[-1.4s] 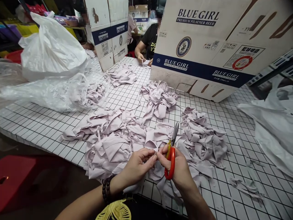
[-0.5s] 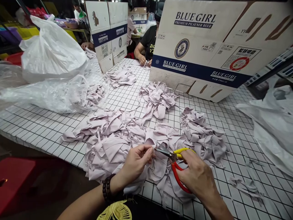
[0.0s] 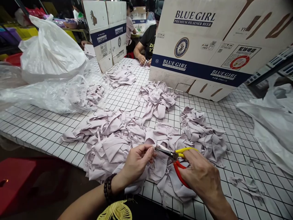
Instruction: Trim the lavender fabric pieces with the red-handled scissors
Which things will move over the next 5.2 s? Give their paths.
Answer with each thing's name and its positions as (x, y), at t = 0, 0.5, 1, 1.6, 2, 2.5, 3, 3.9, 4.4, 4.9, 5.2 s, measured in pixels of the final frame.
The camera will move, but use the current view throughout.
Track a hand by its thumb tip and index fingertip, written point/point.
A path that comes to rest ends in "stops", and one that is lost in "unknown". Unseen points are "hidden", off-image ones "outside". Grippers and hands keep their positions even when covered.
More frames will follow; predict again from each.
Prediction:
red and yellow handled scissors: (176, 158) (174, 157) (172, 157) (171, 158) (179, 160) (169, 153) (164, 149) (173, 159) (170, 160) stops
left hand: (155, 149)/(157, 150) (158, 150)/(157, 153) (158, 152)/(158, 157) (158, 152)/(156, 153) (155, 147)/(156, 149) (159, 153)/(157, 157) (155, 155)/(152, 154) (157, 154)/(159, 160) stops
right hand: (180, 158)/(184, 163) (178, 157)/(182, 164) (176, 157)/(179, 162) (173, 157)/(179, 165) (166, 159)/(173, 161) (155, 152)/(160, 154) (155, 153)/(155, 148) (169, 165)/(177, 162) (166, 164)/(171, 162) stops

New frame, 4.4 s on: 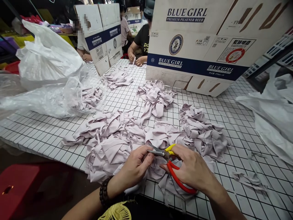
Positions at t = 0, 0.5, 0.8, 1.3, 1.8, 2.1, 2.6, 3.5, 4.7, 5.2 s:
red and yellow handled scissors: (169, 158) (169, 158) (169, 158) (176, 158) (174, 157) (174, 156) (174, 158) (178, 160) stops
right hand: (166, 162)/(171, 160) (164, 161)/(171, 160) (164, 161)/(171, 160) (164, 163)/(180, 163) (167, 164)/(174, 160) (167, 162)/(175, 159) (168, 164)/(177, 161) (171, 164)/(178, 161) (170, 161)/(183, 165) (168, 166)/(181, 164)

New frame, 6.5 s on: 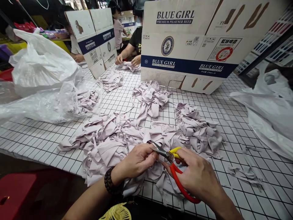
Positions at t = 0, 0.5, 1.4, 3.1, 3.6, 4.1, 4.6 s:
red and yellow handled scissors: (172, 159) (171, 159) (193, 154) hidden hidden (149, 152) (178, 134)
lavender fabric piece: (156, 166) (156, 166) (156, 155) hidden hidden hidden hidden
lavender fabric piece: hidden hidden hidden hidden (142, 151) (138, 140) (151, 137)
left hand: (156, 154)/(157, 163) (156, 153)/(156, 162) (155, 145)/(147, 136) (90, 97)/(87, 95) (127, 154)/(136, 151) (129, 123)/(134, 118) (122, 122)/(123, 122)
right hand: (168, 162)/(175, 163) (167, 160)/(178, 166) (179, 148)/(185, 154) unknown

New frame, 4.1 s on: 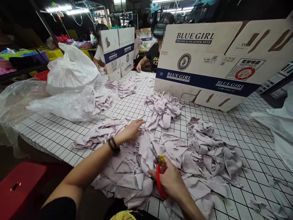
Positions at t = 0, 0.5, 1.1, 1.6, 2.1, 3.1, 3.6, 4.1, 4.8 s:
red and yellow handled scissors: (159, 164) (191, 151) (191, 141) (161, 146) (170, 155) (190, 176) (178, 174) (176, 173) (175, 175)
lavender fabric piece: (147, 150) (162, 149) (162, 153) (151, 156) (161, 166) (167, 165) (165, 175) (163, 175) (162, 176)
left hand: (140, 130)/(145, 126) (136, 129)/(136, 130) (139, 153)/(139, 155) (141, 156)/(139, 159) (156, 160)/(161, 166) (161, 158)/(165, 167) (162, 163)/(162, 175) (161, 163)/(162, 174) (160, 163)/(159, 174)
right hand: (151, 169)/(156, 164) (184, 152)/(186, 152) (178, 145)/(182, 140) (152, 151)/(156, 147) unknown

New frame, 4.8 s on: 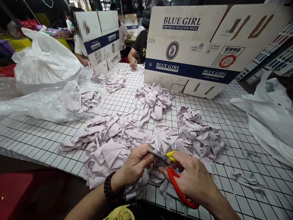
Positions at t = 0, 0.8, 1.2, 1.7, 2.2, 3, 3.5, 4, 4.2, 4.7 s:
red and yellow handled scissors: (169, 163) (185, 141) (175, 137) (210, 179) (218, 178) (169, 108) (182, 144) (201, 156) (196, 161) (191, 164)
lavender fabric piece: (157, 166) (162, 150) (155, 149) (170, 170) (174, 171) (173, 141) (167, 160) (178, 167) (180, 165) (177, 167)
left hand: (154, 154)/(154, 165) (151, 155)/(154, 165) (138, 163)/(142, 173) (146, 176)/(148, 179) (166, 152)/(168, 155) (177, 145)/(178, 146) (166, 152)/(169, 160) (174, 152)/(177, 163) (179, 149)/(182, 158) (174, 151)/(174, 163)
right hand: (162, 168)/(175, 171) (168, 147)/(176, 150) (167, 140)/(170, 139) (200, 180)/(205, 178) (200, 175)/(207, 175) (161, 119)/(163, 114) (164, 150)/(167, 146) (178, 157)/(182, 158) (181, 161)/(186, 161) (183, 170)/(193, 170)

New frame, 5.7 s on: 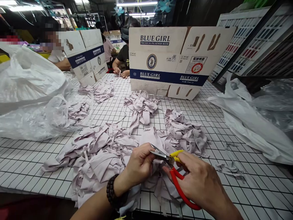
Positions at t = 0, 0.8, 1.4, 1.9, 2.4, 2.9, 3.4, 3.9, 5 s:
red and yellow handled scissors: (172, 162) (171, 163) (178, 154) (176, 137) (166, 147) (164, 144) (158, 148) (171, 147) (164, 142)
lavender fabric piece: (158, 168) (157, 169) (156, 161) (128, 146) hidden hidden hidden hidden hidden
lavender fabric piece: hidden hidden hidden hidden hidden (135, 128) (138, 137) (149, 140) (150, 157)
left hand: (157, 151)/(157, 163) (157, 153)/(159, 163) (156, 149)/(157, 161) (128, 122)/(129, 131) (130, 113)/(126, 112) (131, 116)/(131, 122) (129, 126)/(130, 129) (142, 132)/(143, 135) (153, 157)/(156, 159)
right hand: (167, 166)/(177, 168) (167, 166)/(177, 170) (162, 169)/(167, 159) (160, 140)/(167, 146) (154, 149)/(160, 152) (153, 146)/(158, 149) (143, 150)/(151, 151) (166, 147)/(168, 146) (150, 144)/(155, 145)

